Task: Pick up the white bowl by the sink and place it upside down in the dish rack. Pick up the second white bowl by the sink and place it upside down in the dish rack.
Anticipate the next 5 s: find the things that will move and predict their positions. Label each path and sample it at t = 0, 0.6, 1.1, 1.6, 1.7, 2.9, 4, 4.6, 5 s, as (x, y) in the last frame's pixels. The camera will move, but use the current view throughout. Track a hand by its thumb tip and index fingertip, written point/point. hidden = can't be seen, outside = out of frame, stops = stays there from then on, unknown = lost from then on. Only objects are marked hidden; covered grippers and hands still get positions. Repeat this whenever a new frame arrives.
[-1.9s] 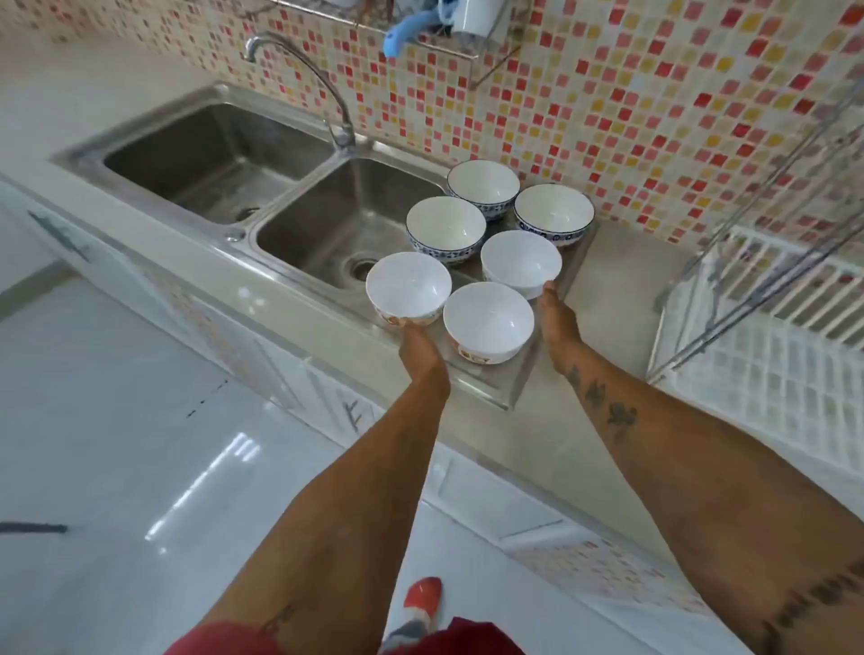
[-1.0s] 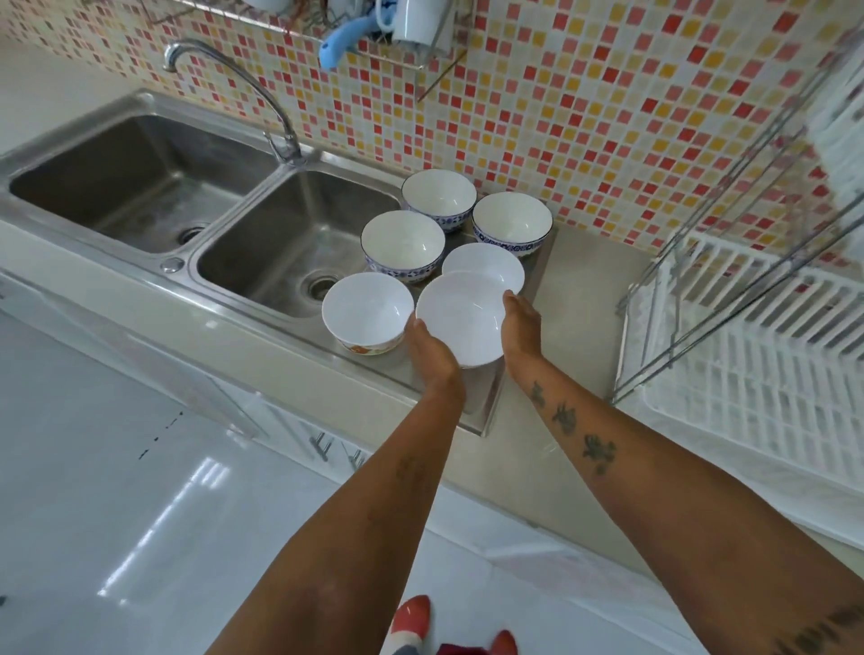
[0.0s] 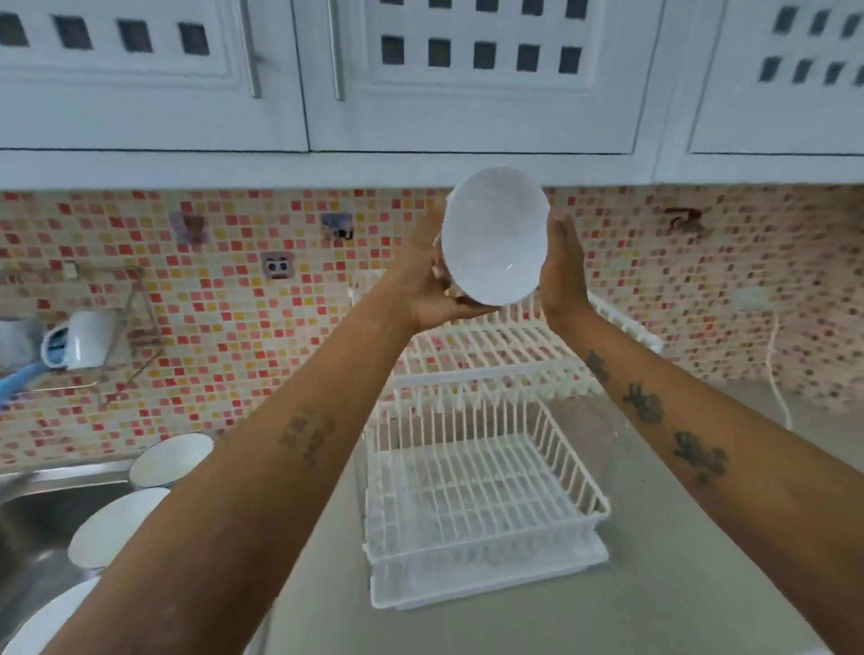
white bowl with bear print: (495, 236) (564, 316) (563, 333) (539, 340) stops
white bowl with cartoon print: (47, 621) (47, 621) (47, 621) (47, 621) (47, 621) (47, 621) (96, 468) (483, 241) (567, 250)
left hand: (460, 208)/(485, 242) (569, 347)/(529, 291) (553, 358)/(534, 316) (513, 310)/(475, 279) (459, 285)/(431, 269) outside/(15, 634) (63, 456)/(96, 452) (448, 212)/(470, 232) (561, 253)/(534, 236)
right hand: (550, 218)/(528, 222) (553, 293)/(559, 306) (564, 313)/(561, 317) (500, 255)/(518, 266) (438, 241)/(458, 259) (113, 567)/(132, 530) (167, 412)/(148, 431) (542, 203)/(523, 214) (588, 218)/(570, 267)

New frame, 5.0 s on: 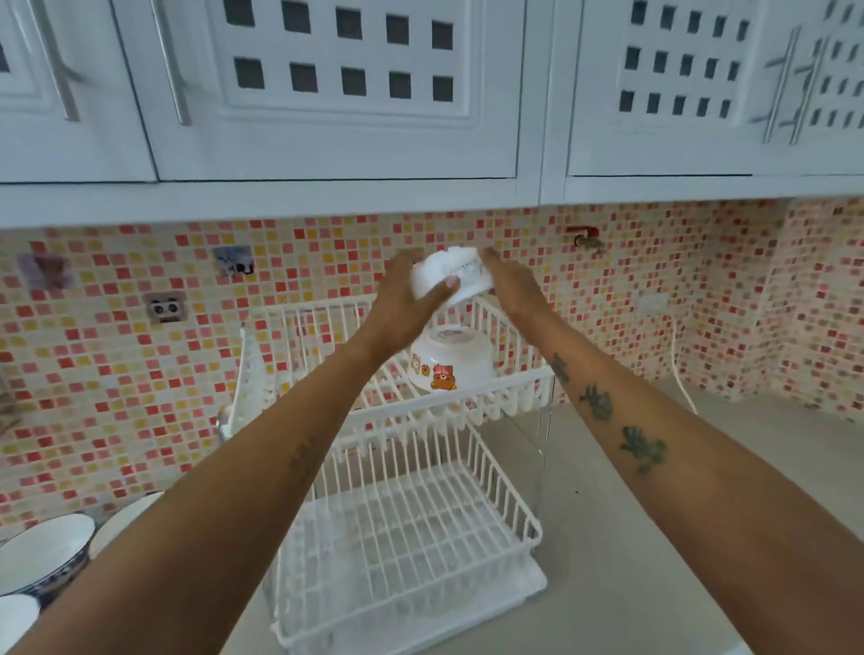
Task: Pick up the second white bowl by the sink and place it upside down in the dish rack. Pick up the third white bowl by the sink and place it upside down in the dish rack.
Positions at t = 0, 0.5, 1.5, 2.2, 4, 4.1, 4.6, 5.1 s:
white bowl with cartoon print: (452, 275) (463, 343) (446, 354) stops
white bowl with bear print: (84, 624) (84, 624) (84, 624) (84, 624) (191, 285) (265, 268) (445, 295) (454, 332)
left hand: (454, 278)/(429, 262) (463, 367)/(446, 325) (121, 310)/(138, 321) outside (161, 282)/(228, 274) (229, 248)/(305, 260) (450, 311)/(426, 276) (460, 349)/(442, 311)
right hand: (477, 241)/(468, 291) (464, 318)/(468, 325) (225, 285)/(220, 298) (107, 529)/(126, 546) (277, 235)/(245, 227) (345, 226)/(317, 211) (474, 255)/(465, 284) (470, 298)/(480, 309)

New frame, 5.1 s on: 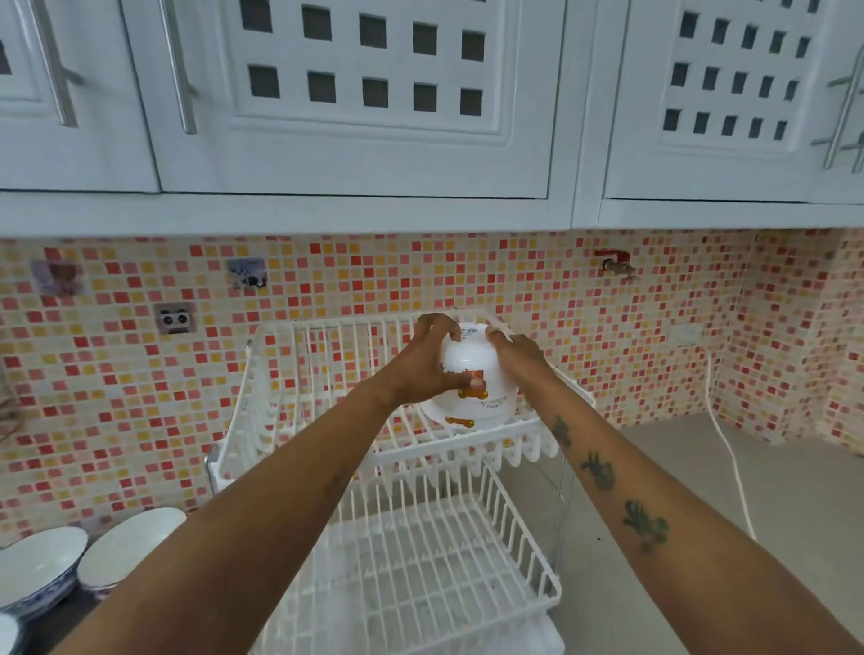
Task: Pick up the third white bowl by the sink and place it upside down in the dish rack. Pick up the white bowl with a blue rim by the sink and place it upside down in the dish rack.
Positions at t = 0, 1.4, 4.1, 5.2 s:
blue-rimmed floral bowl: outside outside (264, 311) (359, 409)
left hand: (478, 381)/(460, 338) outside/(39, 382) (218, 267)/(305, 297) (356, 451)/(324, 373)
right hand: (491, 325)/(501, 336) (13, 326)/outside (375, 272)/(350, 271) (352, 385)/(361, 391)

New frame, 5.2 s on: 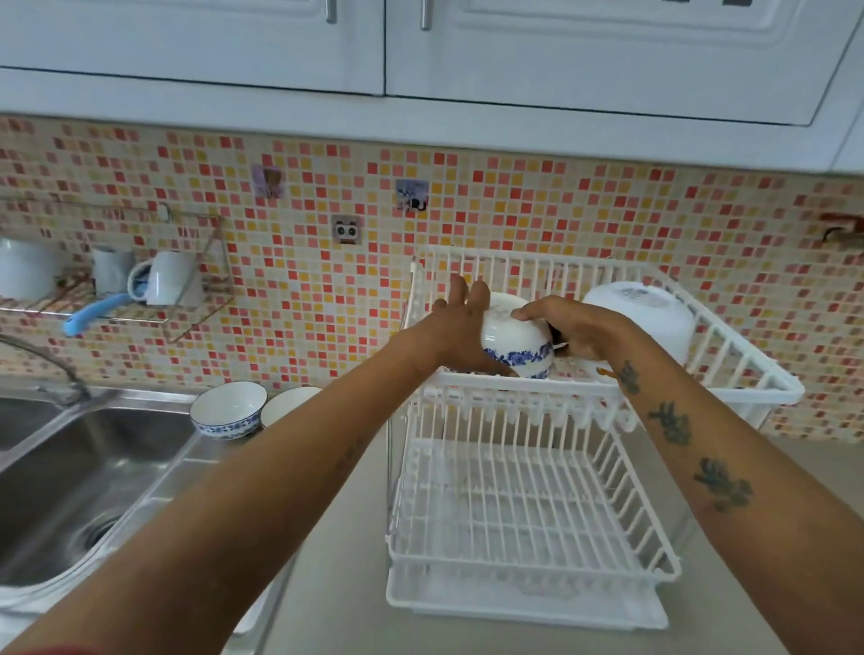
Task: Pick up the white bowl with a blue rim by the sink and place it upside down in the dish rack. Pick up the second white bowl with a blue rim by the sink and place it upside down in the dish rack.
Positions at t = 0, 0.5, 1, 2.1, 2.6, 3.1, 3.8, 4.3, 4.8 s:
blue-rimmed floral bowl: (514, 338) (493, 353) stops
blue-rimmed patterned bowl: (288, 405) (288, 405) (288, 405) (300, 405) (241, 297) (444, 223) (518, 289) (517, 319) (516, 327)
left hand: (505, 376)/(482, 297) (310, 238)/(340, 261) (212, 394)/(244, 417) (261, 396)/(280, 394) unknown
right hand: (509, 314)/(512, 322) (367, 220)/(366, 200) (315, 379)/(313, 385) (337, 392)/(333, 390) (296, 256)/(287, 237) (527, 172)/(498, 137) (543, 247)/(523, 268) (529, 280)/(526, 306) (531, 290)/(527, 317)

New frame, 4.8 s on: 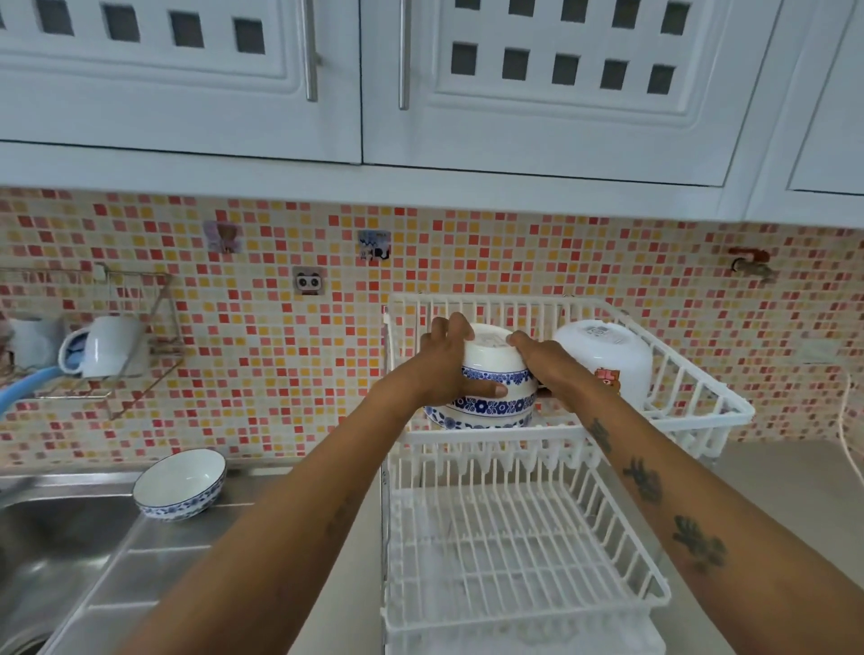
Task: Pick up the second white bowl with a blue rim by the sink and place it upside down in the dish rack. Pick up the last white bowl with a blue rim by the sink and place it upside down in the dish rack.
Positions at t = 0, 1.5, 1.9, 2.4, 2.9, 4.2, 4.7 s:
blue-rimmed floral bowl: (180, 483) (180, 483) (182, 483) (213, 425) (251, 329) (503, 340) (499, 353)
left hand: (500, 392)/(470, 336) (100, 450)/(127, 466) (118, 468)/(161, 471) (151, 414)/(191, 409) (226, 326)/(268, 312) (516, 388)/(470, 311) (511, 406)/(469, 327)
right hand: (507, 335)/(504, 360) (220, 435)/(224, 443) (217, 454)/(219, 459) (264, 390)/(261, 397) (317, 273)/(301, 259) (518, 302)/(503, 315) (516, 321)/(501, 335)

